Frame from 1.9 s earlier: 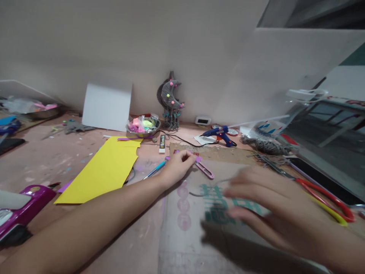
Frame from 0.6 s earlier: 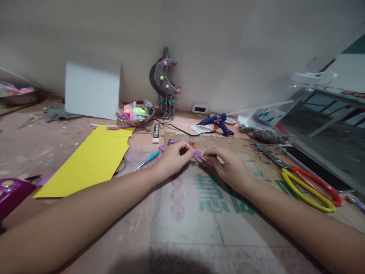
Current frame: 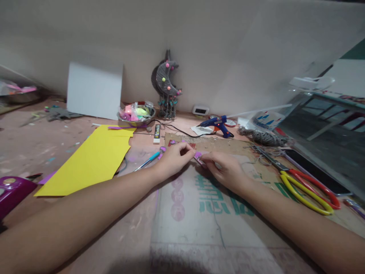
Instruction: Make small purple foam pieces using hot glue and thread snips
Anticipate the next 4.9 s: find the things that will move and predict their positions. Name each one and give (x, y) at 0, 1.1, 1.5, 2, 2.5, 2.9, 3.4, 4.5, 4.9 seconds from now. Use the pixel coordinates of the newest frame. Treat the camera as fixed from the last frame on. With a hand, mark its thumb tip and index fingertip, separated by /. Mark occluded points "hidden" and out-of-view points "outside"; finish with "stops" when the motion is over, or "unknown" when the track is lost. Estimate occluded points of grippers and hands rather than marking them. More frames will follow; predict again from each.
pink clip with purple foam heart and grey thread: (198, 157) (199, 156) (200, 156) (200, 156) (200, 156) (201, 156) (201, 156) (205, 161) (204, 162)
left hand: (195, 151)/(192, 157) (197, 151)/(194, 158) (197, 152)/(195, 157) (197, 151)/(195, 156) (197, 151)/(196, 156) (197, 152)/(196, 157) (198, 151)/(196, 156) (203, 165)/(206, 161) (202, 164)/(204, 161)
right hand: (207, 160)/(200, 161) (201, 161)/(203, 150) (207, 156)/(206, 160) (213, 157)/(214, 150) (204, 160)/(202, 144) (203, 158)/(201, 145) (207, 157)/(206, 144) (207, 154)/(207, 163) (206, 155)/(206, 163)

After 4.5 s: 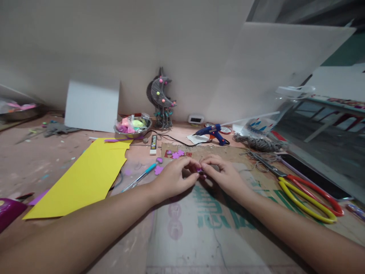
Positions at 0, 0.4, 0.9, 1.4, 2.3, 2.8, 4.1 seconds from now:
left hand: (198, 176)/(201, 171) (197, 174)/(200, 171) (194, 172)/(198, 166) (194, 170)/(198, 166) (195, 163)/(195, 163) (196, 164)/(193, 168) (196, 168)/(195, 172)
right hand: (202, 164)/(202, 173) (201, 165)/(201, 174) (203, 170)/(202, 155) (204, 166)/(205, 170) (200, 170)/(196, 174) (201, 165)/(199, 169) (201, 167)/(201, 171)

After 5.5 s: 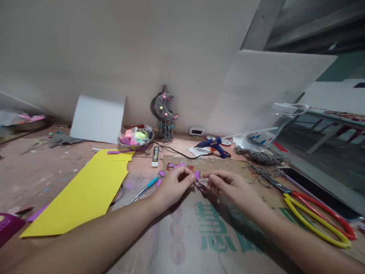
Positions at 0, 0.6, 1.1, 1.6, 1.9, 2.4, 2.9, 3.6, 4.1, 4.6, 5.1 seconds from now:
pink clip with purple foam heart and grey thread: (198, 177) (201, 182) (201, 183) (201, 181) (201, 182) (200, 184) (198, 191) (201, 187) stops
left hand: (196, 175)/(194, 181) (199, 183)/(198, 188) (200, 180)/(199, 188) (197, 181)/(197, 186) (198, 183)/(199, 188) (194, 177)/(200, 178) (192, 187)/(202, 186) (197, 183)/(196, 187) (198, 187)/(200, 178) (200, 182)/(205, 179) (200, 184)/(202, 186)
right hand: (208, 176)/(205, 181) (204, 178)/(203, 189) (223, 170)/(224, 172) (206, 176)/(205, 182) (204, 178)/(204, 187) (204, 181)/(204, 189) (200, 189)/(202, 196) (204, 183)/(204, 190) stops

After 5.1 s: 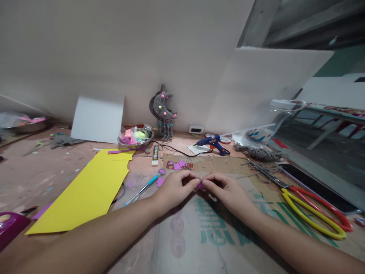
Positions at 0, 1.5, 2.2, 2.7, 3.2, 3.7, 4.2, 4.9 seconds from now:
right hand: (203, 181)/(203, 189) (217, 166)/(213, 168) (209, 173)/(205, 175) (205, 176)/(204, 184) (203, 179)/(204, 185) (205, 176)/(208, 192) (203, 178)/(206, 189) (210, 174)/(209, 177)

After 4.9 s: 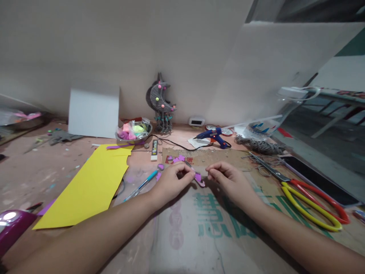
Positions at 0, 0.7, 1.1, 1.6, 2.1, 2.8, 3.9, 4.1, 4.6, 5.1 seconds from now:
small thread snips: hidden hidden hidden hidden hidden (231, 136) (211, 176) (208, 176) stops
left hand: (194, 173)/(194, 179) (194, 169)/(199, 170) (198, 177)/(198, 181) (195, 171)/(197, 173) (195, 168)/(193, 173) (197, 174)/(196, 179) (196, 177)/(195, 183) stops
right hand: (209, 170)/(208, 173) (208, 171)/(208, 178) (201, 178)/(203, 185) (210, 169)/(207, 166) (203, 177)/(199, 174) (233, 143)/(227, 141) (214, 179)/(207, 169) (212, 180)/(206, 172) stops

